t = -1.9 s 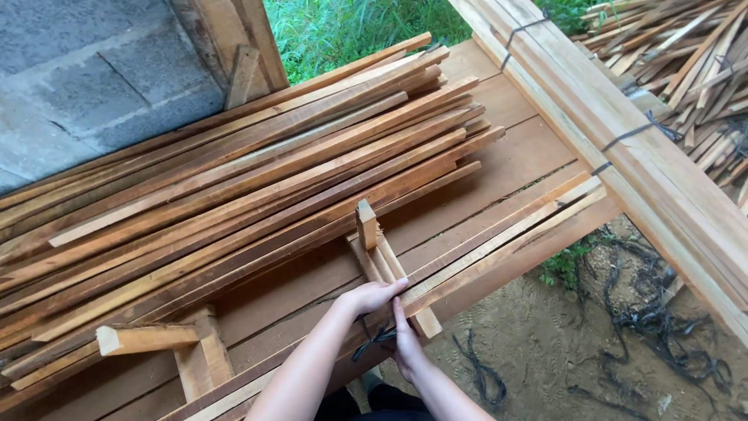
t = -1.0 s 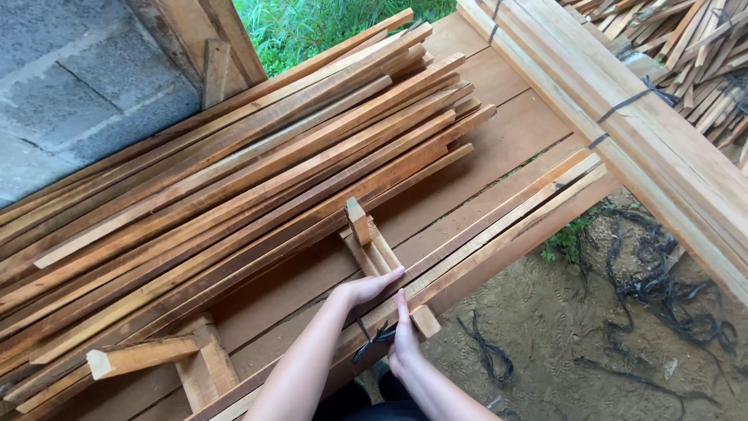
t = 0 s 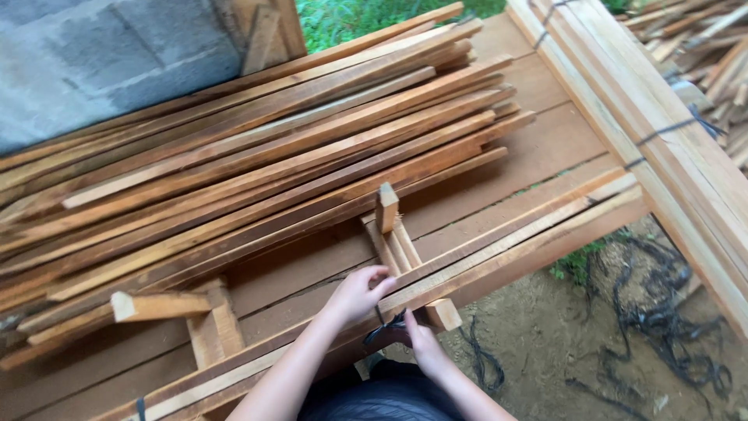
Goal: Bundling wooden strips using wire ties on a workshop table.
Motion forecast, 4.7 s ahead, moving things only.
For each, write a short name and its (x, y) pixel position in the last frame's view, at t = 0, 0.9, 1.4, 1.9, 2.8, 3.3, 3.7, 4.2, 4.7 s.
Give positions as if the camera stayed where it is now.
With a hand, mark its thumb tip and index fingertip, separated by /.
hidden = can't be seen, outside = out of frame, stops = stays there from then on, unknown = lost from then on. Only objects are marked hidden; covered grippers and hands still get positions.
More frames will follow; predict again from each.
tied bundle of wooden strips: (286, 354) (305, 357) (283, 377) (236, 391) (219, 388) (289, 361) (291, 345) (256, 338) (242, 342)
left hand: (392, 281)/(387, 272) (295, 375)/(286, 337) (210, 383)/(188, 366) outside outside outside (239, 361)/(270, 357) (225, 353)/(255, 367) (219, 360)/(247, 346)
right hand: (409, 313)/(382, 335) (337, 363)/(323, 324) (240, 374)/(254, 342) outside/(146, 389) outside/(120, 414) (242, 330)/(267, 333) (276, 318)/(304, 313) (241, 311)/(278, 290) (220, 330)/(259, 297)

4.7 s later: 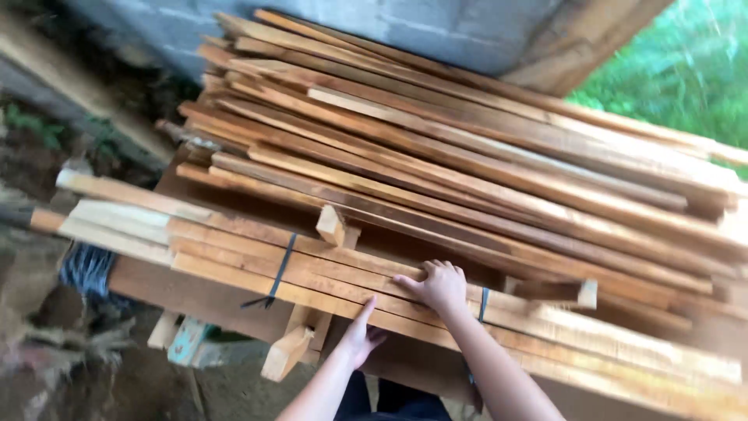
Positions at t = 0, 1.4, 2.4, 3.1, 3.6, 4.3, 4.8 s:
tied bundle of wooden strips: (392, 298) (402, 297) (406, 303) (395, 305) (406, 321) (414, 341) (420, 340)
left hand: (371, 299)/(381, 299) (356, 287)/(363, 297) (394, 336)/(416, 286) (398, 319)/(412, 286) (410, 365)/(410, 326) (393, 355)/(407, 319) (513, 333)/(492, 322)
right hand: (392, 280)/(426, 274) (513, 336)/(487, 330) (427, 305)/(457, 276) (411, 269)/(430, 283) (412, 322)/(451, 308) (442, 377)/(471, 344) (518, 401)/(507, 400)

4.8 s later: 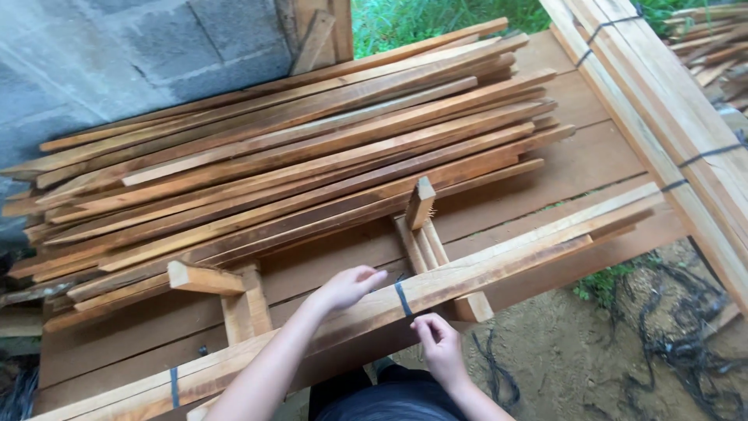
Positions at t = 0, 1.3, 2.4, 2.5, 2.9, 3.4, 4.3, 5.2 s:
tied bundle of wooden strips: (316, 333) (313, 340) (307, 344) (302, 340) (268, 363) (241, 358) (315, 333) (318, 328)
left hand: (383, 275)/(377, 277) (385, 328)/(366, 285) (227, 387)/(213, 369) outside/(108, 407) outside/(124, 407) (110, 404)/(143, 384) (293, 392)/(307, 391) (301, 345)/(313, 354)
right hand: (418, 325)/(412, 330) (405, 333)/(399, 334) (260, 324)/(276, 316) (222, 344)/(239, 336) (115, 391)/(157, 364) (105, 389)/(143, 377) (299, 307)/(319, 311) (292, 312)/(318, 317)

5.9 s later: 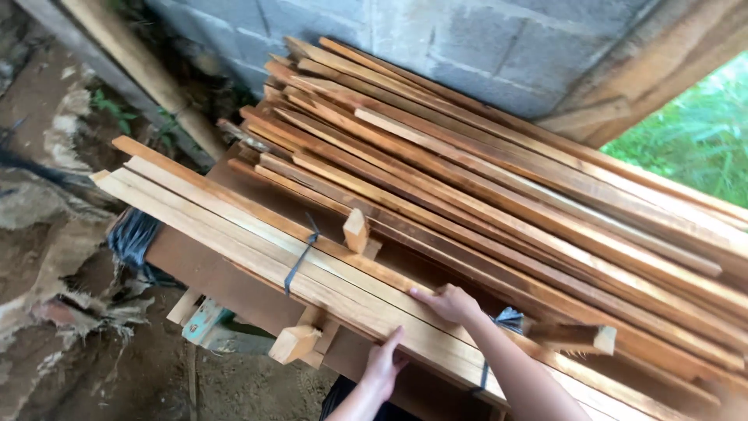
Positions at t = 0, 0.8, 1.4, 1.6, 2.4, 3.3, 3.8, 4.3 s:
tied bundle of wooden strips: (397, 318) (397, 318) (402, 316) (404, 316) (404, 309) (405, 315) (402, 305) (384, 298)
left hand: (400, 330)/(405, 330) (368, 311)/(365, 317) (378, 304)/(370, 312) (378, 308)/(370, 316) (372, 295)/(367, 304) (371, 305)/(364, 313) (242, 237)/(237, 237) (260, 242)/(270, 239)
right hand: (411, 294)/(435, 304) (458, 373)/(443, 397) (484, 364)/(460, 366) (488, 358)/(467, 360) (459, 354)/(429, 373) (417, 280)/(424, 277) (300, 243)/(320, 224) (280, 225)/(319, 242)

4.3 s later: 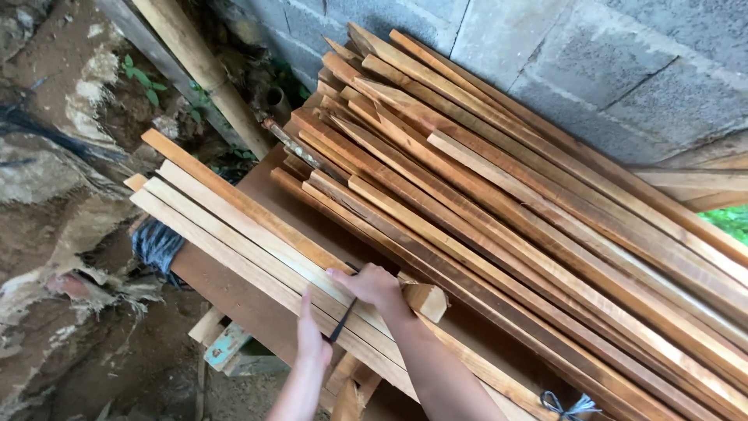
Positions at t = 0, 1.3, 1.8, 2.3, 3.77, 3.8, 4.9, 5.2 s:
tied bundle of wooden strips: (438, 377) (458, 391) (466, 405) (458, 415) outside outside outside outside
left hand: (305, 295)/(313, 284) (491, 387)/(481, 351) (490, 408)/(469, 362) (484, 415)/(463, 372) (489, 401)/(457, 380) (489, 396)/(455, 380) outside/(483, 392) outside/(490, 395)
right hand: (328, 274)/(365, 289) (528, 393)/(539, 389) outside/(544, 414) outside outside outside outside outside

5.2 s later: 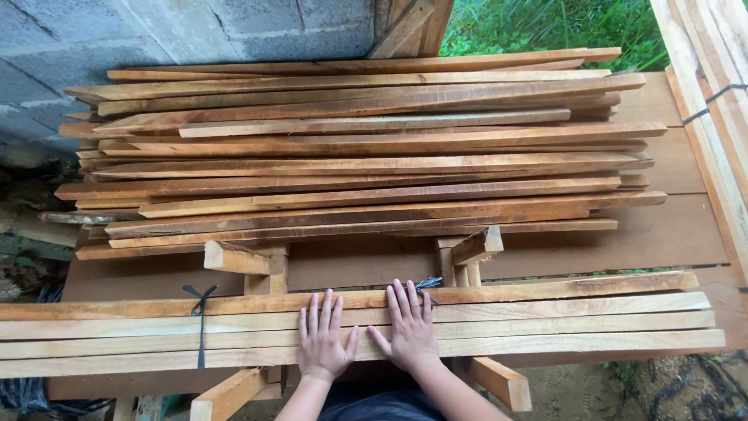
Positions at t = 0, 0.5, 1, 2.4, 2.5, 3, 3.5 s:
left hand: (356, 329)/(338, 296) (356, 330)/(335, 299) (360, 346)/(336, 316) (375, 342)/(338, 343) (364, 347)/(327, 366) (283, 357)/(295, 343) (279, 350)/(292, 337)
right hand: (369, 330)/(393, 287) (370, 329)/(392, 289) (384, 344)/(412, 308) (420, 304)/(435, 292) (418, 305)/(432, 291) (401, 307)/(420, 296) (397, 302)/(414, 295)

